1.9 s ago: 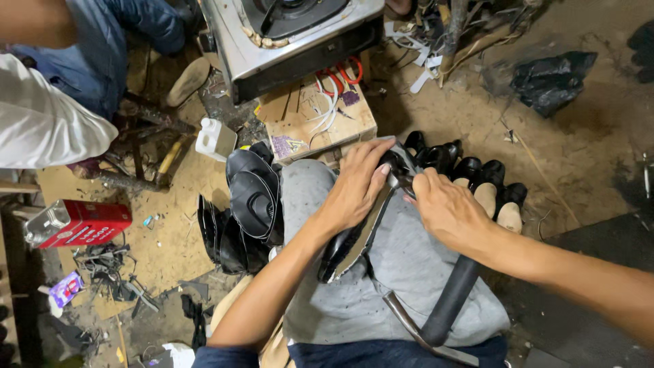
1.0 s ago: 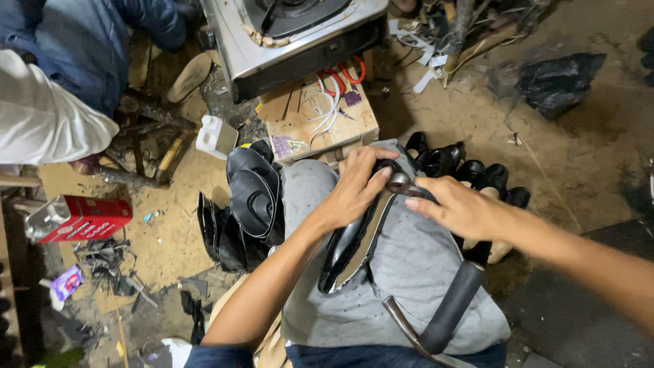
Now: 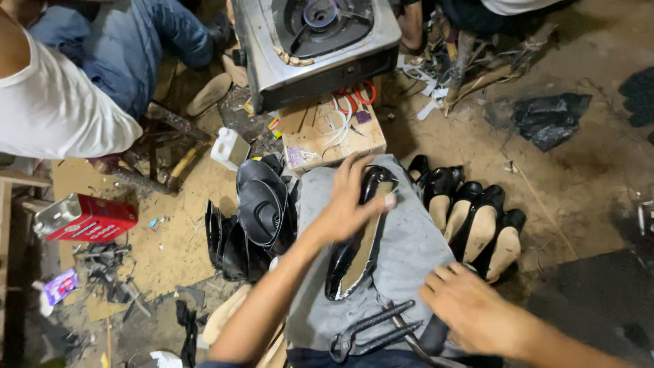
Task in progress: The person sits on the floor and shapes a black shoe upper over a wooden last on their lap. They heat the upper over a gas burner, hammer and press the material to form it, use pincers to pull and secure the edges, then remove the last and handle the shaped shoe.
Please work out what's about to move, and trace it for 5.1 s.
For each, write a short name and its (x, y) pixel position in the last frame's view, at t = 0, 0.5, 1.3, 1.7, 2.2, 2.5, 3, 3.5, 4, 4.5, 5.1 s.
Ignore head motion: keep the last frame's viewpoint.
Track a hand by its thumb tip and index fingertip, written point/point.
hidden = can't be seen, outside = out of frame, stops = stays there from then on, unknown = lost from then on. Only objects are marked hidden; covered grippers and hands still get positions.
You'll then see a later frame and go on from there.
black shoe on wooden last: (361, 235) (360, 231) (357, 231) (358, 233) (359, 232) (358, 234) (358, 234) (359, 231) (374, 193) (382, 192) (377, 191)
cobbler's hammer with black handle: (433, 337) (499, 231) (444, 201) (488, 199) (430, 197) (418, 198) (421, 222) (407, 215) (455, 242) (434, 208) (449, 198)
left hand: (388, 204)/(370, 160) (387, 222)/(383, 174) (381, 219)/(377, 174) (383, 218)/(379, 174) (383, 218)/(378, 174) (384, 220)/(377, 173) (383, 217)/(375, 174) (381, 217)/(375, 172) (380, 221)/(375, 166) (383, 219)/(388, 161) (378, 218)/(380, 163)
right hand: (447, 331)/(421, 299) (492, 262)/(493, 227) (424, 212)/(426, 191) (462, 191)/(449, 202) (417, 211)/(420, 210) (414, 211)/(419, 198) (411, 214)/(414, 195) (409, 225)/(419, 218) (448, 244)/(461, 227) (426, 210)/(435, 196) (444, 187)/(448, 205)

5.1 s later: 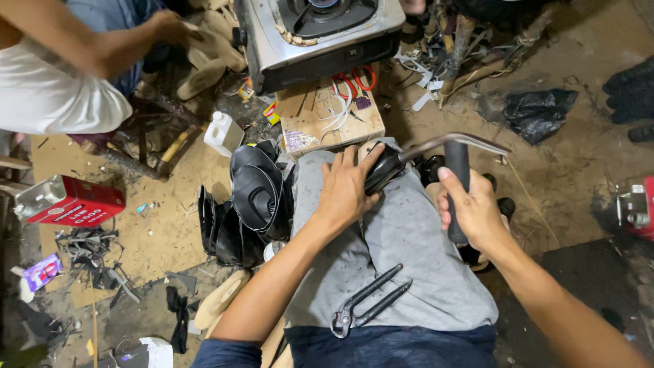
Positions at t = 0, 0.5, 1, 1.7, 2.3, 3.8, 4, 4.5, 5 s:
black shoe on wooden last: (376, 174) (331, 159) (329, 213) (346, 160) (354, 173) (331, 197) (328, 200) (319, 207) (354, 170)
metal pincers: (369, 303) (369, 303) (369, 303) (348, 300) (388, 219) (340, 240) (327, 246) (320, 267) (340, 287)
cobbler's hammer with black handle: (457, 169) (423, 223) (418, 293) (413, 308) stops
left hand: (376, 200)/(380, 145) (350, 183)/(318, 116) (327, 227)/(301, 166) (375, 182)/(330, 119) (335, 171)/(352, 145) (302, 224)/(305, 195) (301, 228)/(301, 201) (283, 224)/(284, 205) (337, 193)/(303, 161)
right hand: (444, 169)/(446, 187) (429, 229)/(428, 232) (454, 268)/(455, 278) (353, 306)/(353, 291) (385, 244)/(371, 237) (333, 267)/(338, 259) (328, 257)/(339, 244) (329, 295)/(323, 267) (455, 315)/(425, 278)

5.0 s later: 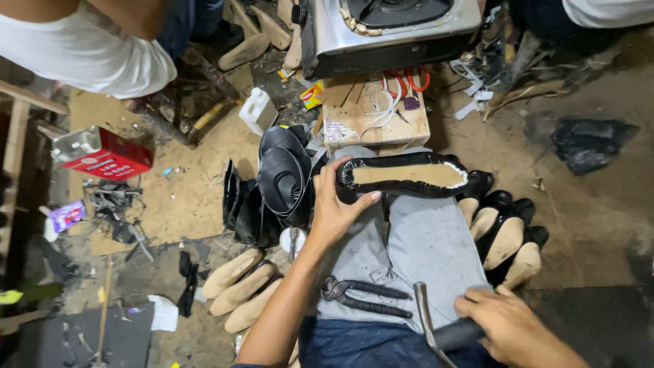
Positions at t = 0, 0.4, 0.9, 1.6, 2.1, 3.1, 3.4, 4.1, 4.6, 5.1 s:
black shoe on wooden last: (401, 177) (407, 178) (407, 177) (413, 173) (413, 174) (410, 173) (415, 174) (410, 173) (411, 189) (418, 174)
cobbler's hammer with black handle: (452, 335) (539, 206) (402, 219) (378, 190) (400, 192) (441, 219) (419, 208) (449, 196) (470, 203) (454, 212)
left hand: (378, 197)/(349, 159) (382, 194)/(356, 163) (377, 193)/(354, 163) (382, 191)/(356, 162) (384, 191)/(358, 162) (383, 191)/(357, 163) (384, 191)/(359, 164) (383, 191)/(358, 163) (372, 197)/(366, 180) (410, 195)/(411, 177)
right hand: (475, 341)/(451, 298) (478, 245)/(478, 218) (391, 220)/(392, 202) (389, 203)/(394, 196) (399, 204)/(402, 201) (426, 224)/(430, 213) (405, 209)/(411, 210) (434, 203)/(440, 198) (454, 217)/(447, 231) (448, 220)/(445, 239)

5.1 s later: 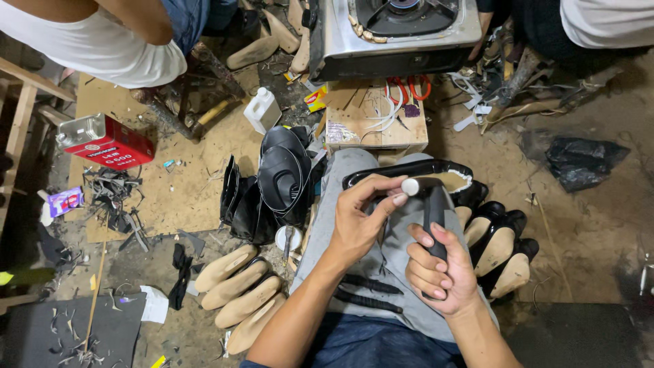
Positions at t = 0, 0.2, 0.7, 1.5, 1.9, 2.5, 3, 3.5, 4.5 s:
cobbler's hammer with black handle: (435, 210) (448, 207) (447, 218) (447, 241) (442, 241) (430, 234) (460, 209) (443, 191) (499, 197)
left hand: (401, 198)/(403, 181) (394, 196)/(397, 177) (399, 201)/(402, 179) (398, 212)/(408, 205) (400, 218)/(410, 200) (398, 207)/(401, 188) (363, 181)/(356, 161) (352, 167)/(354, 157) (347, 169)/(349, 160)
right hand: (436, 225)/(432, 244) (435, 225)/(429, 241) (423, 235)/(418, 244) (460, 212)/(453, 214) (432, 218)/(440, 213) (410, 261)/(402, 241) (442, 211)/(446, 197) (416, 190)/(417, 179) (481, 188)/(472, 195)

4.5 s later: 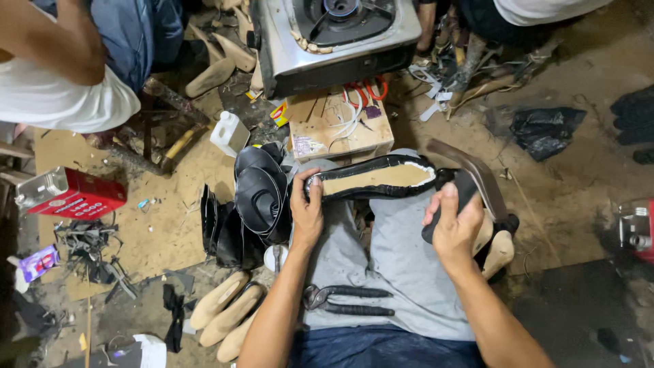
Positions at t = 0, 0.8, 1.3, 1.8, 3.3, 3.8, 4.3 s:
black shoe on wooden last: (372, 179) (378, 197) (373, 198) (372, 196) (376, 199) (366, 200) (372, 201)
cobbler's hammer with black handle: (465, 186) (455, 194) (422, 215) (409, 221) (463, 197) (450, 193) (479, 185)
left hand: (316, 182)/(317, 172) (355, 228)/(348, 190) (354, 227)/(349, 191) (354, 227)/(349, 190) (355, 227)/(350, 191) (407, 218)/(400, 174) (402, 212)/(404, 181)
right hand: (445, 180)/(440, 187) (450, 211)/(455, 197) (422, 228)/(432, 206) (414, 235)/(425, 213) (454, 208)/(459, 194) (444, 206)/(450, 189) (464, 201)/(469, 212)

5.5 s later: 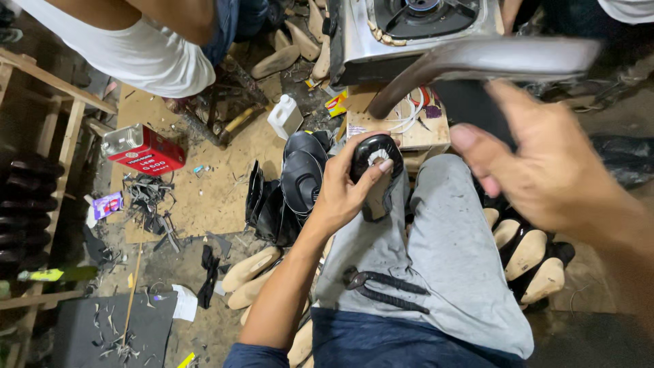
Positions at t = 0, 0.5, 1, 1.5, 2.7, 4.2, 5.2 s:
black shoe on wooden last: (376, 176) (377, 178) (358, 180) (347, 183) (387, 197) (412, 212) (381, 165)
metal pincers: (384, 288) (384, 288) (384, 288) (384, 288) (384, 288) (384, 288) (410, 244)
cobbler's hammer with black handle: (475, 92) (415, 130) (420, 128) (420, 165) (477, 325) stops
left hand: (389, 166)/(386, 138) (385, 167)/(378, 143) (359, 169)/(353, 143) (340, 166)/(334, 146) (351, 180)/(381, 158) (377, 165)/(402, 160) (378, 159)/(380, 144)
right hand: (450, 137)/(462, 113) (407, 160)/(423, 136) (414, 154)/(413, 156) (413, 183)/(407, 191) (480, 267)/(475, 239) (435, 259)/(405, 261) (406, 254)/(402, 256)

